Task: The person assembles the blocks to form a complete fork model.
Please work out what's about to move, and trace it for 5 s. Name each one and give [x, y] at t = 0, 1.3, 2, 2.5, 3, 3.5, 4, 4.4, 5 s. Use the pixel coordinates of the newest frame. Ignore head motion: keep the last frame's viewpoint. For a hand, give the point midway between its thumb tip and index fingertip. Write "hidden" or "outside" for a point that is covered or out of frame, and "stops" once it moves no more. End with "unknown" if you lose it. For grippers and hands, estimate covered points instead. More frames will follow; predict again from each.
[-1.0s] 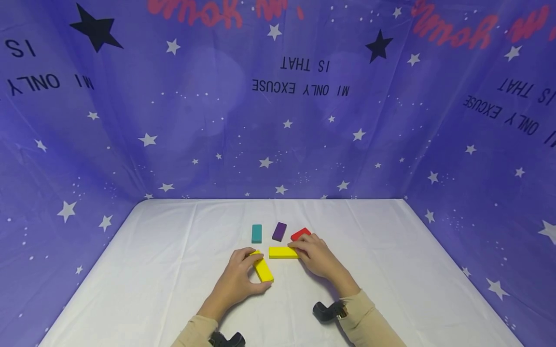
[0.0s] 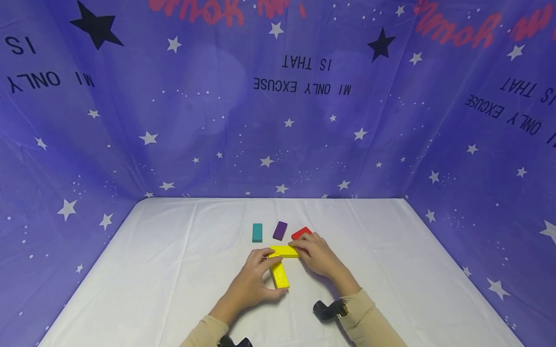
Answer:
left hand: [282, 277] [290, 278] [289, 277] [289, 277] [289, 278] [289, 279] [285, 267] stops

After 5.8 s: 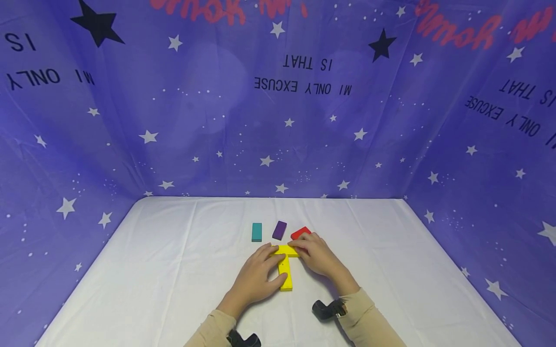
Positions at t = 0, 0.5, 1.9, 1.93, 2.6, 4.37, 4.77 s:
right hand: [290, 250] [290, 249] [299, 243] [301, 242] [312, 247] [308, 253] [311, 257]

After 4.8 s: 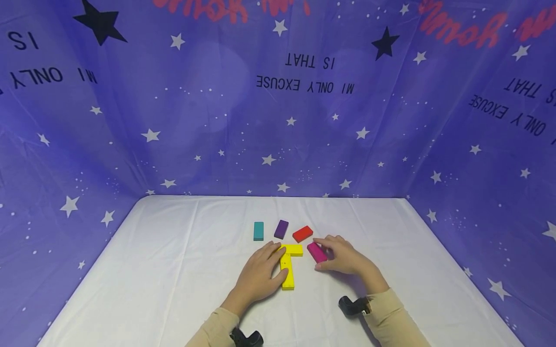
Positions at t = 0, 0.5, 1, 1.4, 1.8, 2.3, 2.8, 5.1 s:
magenta block: [317, 253] [317, 253] [317, 254] [317, 254] [319, 255] [314, 263] [304, 279] [291, 302]
right hand: [313, 256] [313, 255] [315, 256] [315, 256] [316, 257] [311, 266] [301, 282] [289, 308]

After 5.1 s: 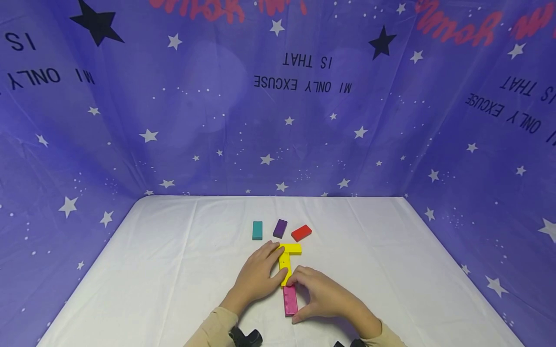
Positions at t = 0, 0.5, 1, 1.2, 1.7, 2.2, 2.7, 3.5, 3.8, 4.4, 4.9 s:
right hand: [288, 306] [288, 307] [288, 307] [288, 307] [287, 306] [287, 307] [285, 301] [284, 298] [285, 296] [297, 264] [304, 244]

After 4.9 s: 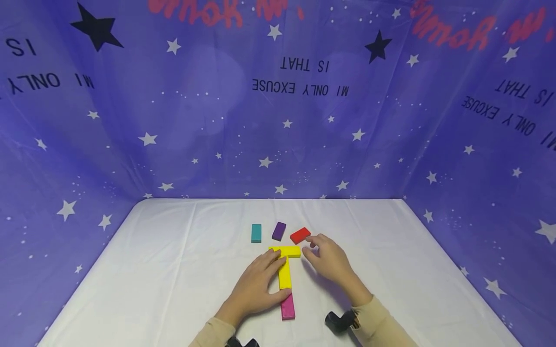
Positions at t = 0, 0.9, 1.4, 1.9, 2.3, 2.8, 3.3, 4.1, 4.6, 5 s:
right hand: [303, 246] [300, 235] [298, 234] [299, 236] [300, 236] [303, 234] [305, 237] [303, 240] stops

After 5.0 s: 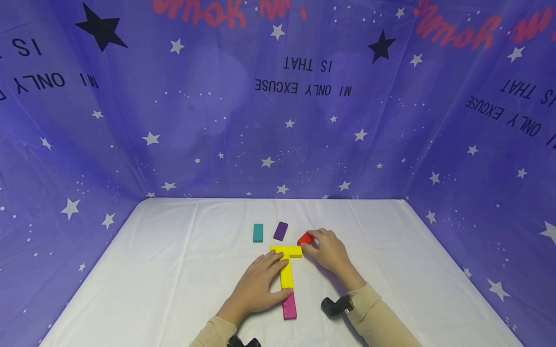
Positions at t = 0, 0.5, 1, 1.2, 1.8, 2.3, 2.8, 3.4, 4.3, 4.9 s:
right hand: [304, 241] [304, 241] [304, 241] [303, 241] [303, 241] [304, 241] [303, 241] [303, 241] [293, 229] [283, 229]

